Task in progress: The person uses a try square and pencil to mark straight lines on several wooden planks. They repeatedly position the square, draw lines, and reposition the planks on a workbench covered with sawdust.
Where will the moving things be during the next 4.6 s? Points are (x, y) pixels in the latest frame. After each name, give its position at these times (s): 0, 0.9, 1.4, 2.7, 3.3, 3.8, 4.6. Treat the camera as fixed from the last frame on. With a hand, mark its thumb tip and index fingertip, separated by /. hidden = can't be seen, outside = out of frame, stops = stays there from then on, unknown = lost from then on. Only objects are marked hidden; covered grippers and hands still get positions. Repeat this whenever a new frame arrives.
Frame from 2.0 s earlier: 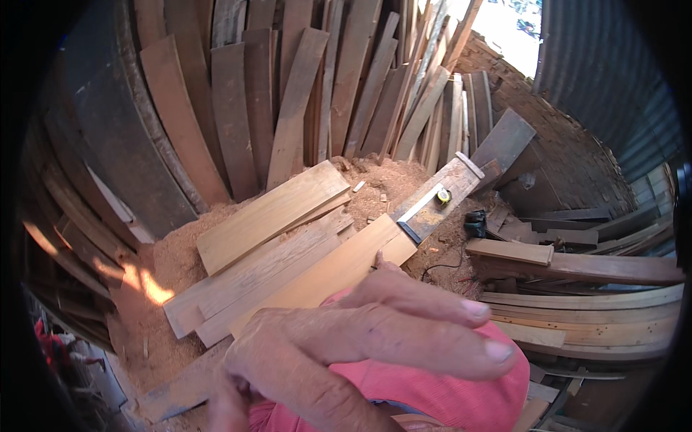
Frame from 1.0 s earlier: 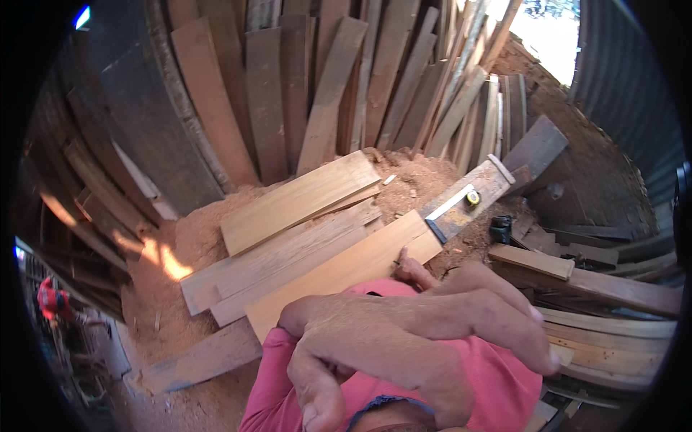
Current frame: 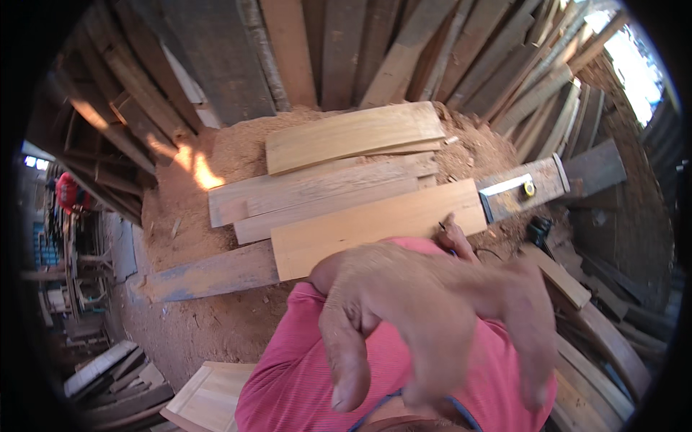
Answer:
wide light orange wooden plank: (376, 224) (382, 233) (405, 222) (402, 222) (400, 226) (400, 224) (407, 216)
dark pencil: (442, 227) (480, 216) (474, 209) (480, 212) (473, 212) stops
left hand: (361, 387)/(418, 383) (362, 220)/(336, 229) unknown
right hand: (438, 230)/(456, 214) (475, 209)/(474, 212) (466, 203)/(467, 201) (476, 200)/(478, 194) (469, 203)/(470, 202) stops

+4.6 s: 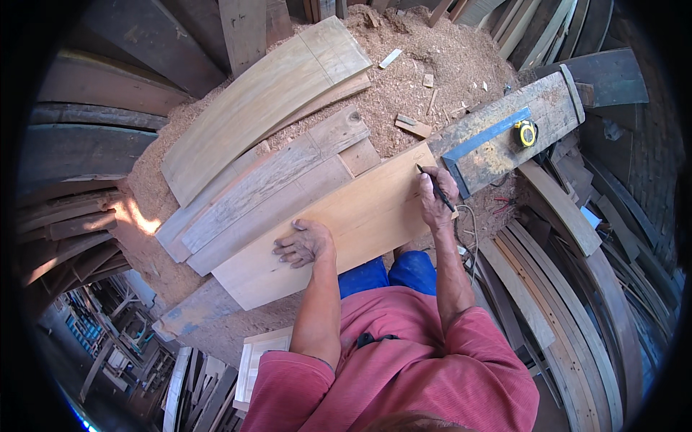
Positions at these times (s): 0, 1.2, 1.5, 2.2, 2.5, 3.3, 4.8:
right hand: (424, 177)/(425, 170) (429, 168)/(441, 159) (424, 168)/(439, 160) (426, 169)/(433, 158) stops

